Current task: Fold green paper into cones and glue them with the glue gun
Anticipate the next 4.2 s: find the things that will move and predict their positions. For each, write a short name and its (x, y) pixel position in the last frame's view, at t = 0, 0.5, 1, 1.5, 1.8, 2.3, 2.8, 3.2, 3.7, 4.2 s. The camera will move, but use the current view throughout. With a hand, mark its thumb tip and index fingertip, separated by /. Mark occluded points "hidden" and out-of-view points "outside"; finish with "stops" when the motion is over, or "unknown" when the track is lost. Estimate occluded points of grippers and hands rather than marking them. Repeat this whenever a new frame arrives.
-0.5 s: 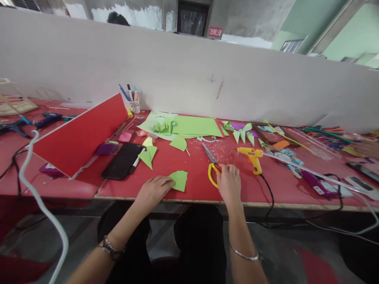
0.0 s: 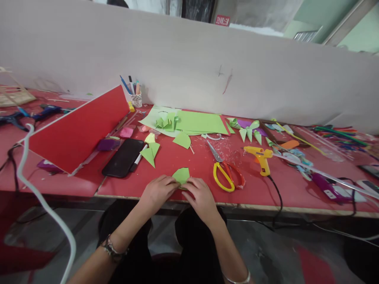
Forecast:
left hand: (175, 189)/(179, 186) (173, 187)/(175, 186) (174, 182)/(172, 185) (175, 184)/(170, 189) (175, 184)/(169, 189) (175, 184)/(169, 188) (175, 183)/(169, 188) (175, 183)/(169, 187) (174, 184)/(170, 186) (178, 190)/(178, 188)
right hand: (184, 192)/(181, 188) (185, 188)/(182, 190) (188, 186)/(186, 189) (192, 189)/(190, 192) (193, 188)/(190, 189) (194, 188)/(191, 189) (193, 188)/(192, 190) (195, 188)/(193, 189) (201, 187)/(193, 185) (189, 189)/(186, 189)

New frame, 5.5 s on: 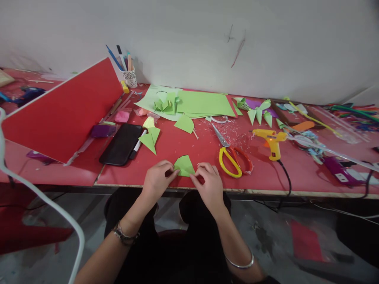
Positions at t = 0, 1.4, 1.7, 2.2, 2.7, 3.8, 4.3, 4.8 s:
right hand: (192, 175)/(195, 180) (194, 174)/(195, 177) (194, 174)/(195, 177) (203, 173)/(194, 173) (193, 175)/(193, 176) stops

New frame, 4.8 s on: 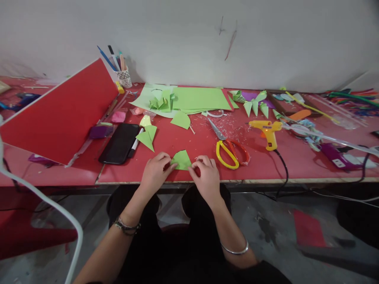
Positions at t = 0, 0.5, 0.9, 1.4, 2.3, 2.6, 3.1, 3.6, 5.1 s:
green fan-shaped paper piece: (181, 161) (181, 161) (182, 160) (182, 160) (181, 160) (182, 160) (183, 161) (186, 160) (187, 174)
left hand: (176, 164)/(170, 167) (177, 165)/(170, 170) (177, 162)/(171, 167) (175, 161)/(171, 166) (189, 195)/(192, 172) (186, 194)/(188, 169) (173, 187)/(177, 167) (179, 183)/(182, 165) (179, 176)/(190, 166)
right hand: (190, 168)/(193, 171) (190, 167)/(193, 171) (190, 167)/(193, 171) (191, 166)/(193, 171) (191, 167)/(193, 171) (191, 167)/(193, 171) (199, 169)/(195, 169) (186, 178)/(182, 167) (192, 186)/(187, 177)

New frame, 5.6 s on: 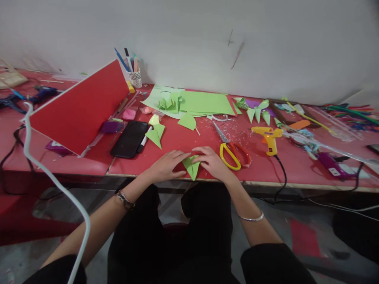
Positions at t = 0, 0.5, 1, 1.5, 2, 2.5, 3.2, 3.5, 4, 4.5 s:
green fan-shaped paper piece: (192, 166) (193, 160) (191, 160) (191, 161) (191, 161) (191, 160) (191, 160) (189, 159) stops
left hand: (186, 172)/(192, 155) (190, 166)/(189, 159) (185, 170)/(187, 169) (187, 167)/(181, 170) (186, 165)/(179, 168) (185, 165)/(178, 167) (185, 164)/(178, 168) (185, 164)/(178, 168) (183, 163)/(178, 167) (194, 181)/(201, 169)
right hand: (202, 161)/(191, 164) (198, 164)/(193, 155) (198, 169)/(195, 170) (199, 168)/(197, 170) (198, 166)/(199, 170) (198, 166)/(199, 170) (207, 163)/(204, 164) (196, 164)/(198, 165) (197, 164)/(198, 164) (201, 164)/(199, 164)

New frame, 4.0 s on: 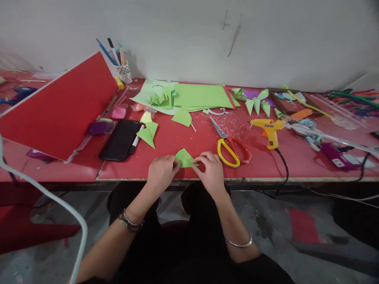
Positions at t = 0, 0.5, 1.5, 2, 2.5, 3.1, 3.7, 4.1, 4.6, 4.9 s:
green fan-shaped paper piece: (184, 159) (184, 158) (184, 158) (187, 170) (186, 167) (188, 169) stops
left hand: (178, 163)/(173, 168) (190, 183)/(197, 169) (170, 183)/(178, 167) (184, 178)/(188, 162) (182, 170)/(190, 159) (179, 172)/(190, 164) (185, 171)/(184, 171) (184, 175)/(181, 174) (184, 174)/(177, 177) (182, 173)/(176, 176)
right hand: (192, 164)/(194, 164) (198, 164)/(195, 164) (193, 170)/(186, 162) (187, 186)/(184, 165) (188, 182)/(186, 171) (192, 179)/(188, 175) (189, 174)/(190, 173) (187, 171)/(189, 170) stops

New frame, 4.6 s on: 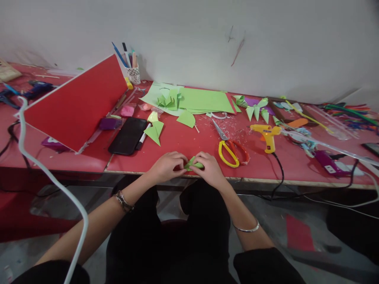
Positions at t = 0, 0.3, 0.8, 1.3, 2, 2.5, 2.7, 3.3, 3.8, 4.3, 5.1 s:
left hand: (187, 170)/(180, 172) (185, 169)/(179, 172) (181, 170)/(185, 164) (181, 171)/(192, 165) (175, 184)/(189, 171) (184, 172)/(189, 169) (187, 170)/(193, 161) (192, 166)/(192, 161) (193, 165)/(191, 163) (180, 167)/(183, 161) (188, 166)/(185, 159)
right hand: (189, 167)/(192, 166) (190, 167)/(193, 166) (190, 167)/(193, 165) (196, 164)/(200, 168) (199, 164)/(202, 166) (198, 162)/(199, 164) (196, 162)/(197, 163) (194, 158)/(199, 164) (195, 157)/(200, 164) (195, 158)/(200, 164) (192, 164)/(196, 157)

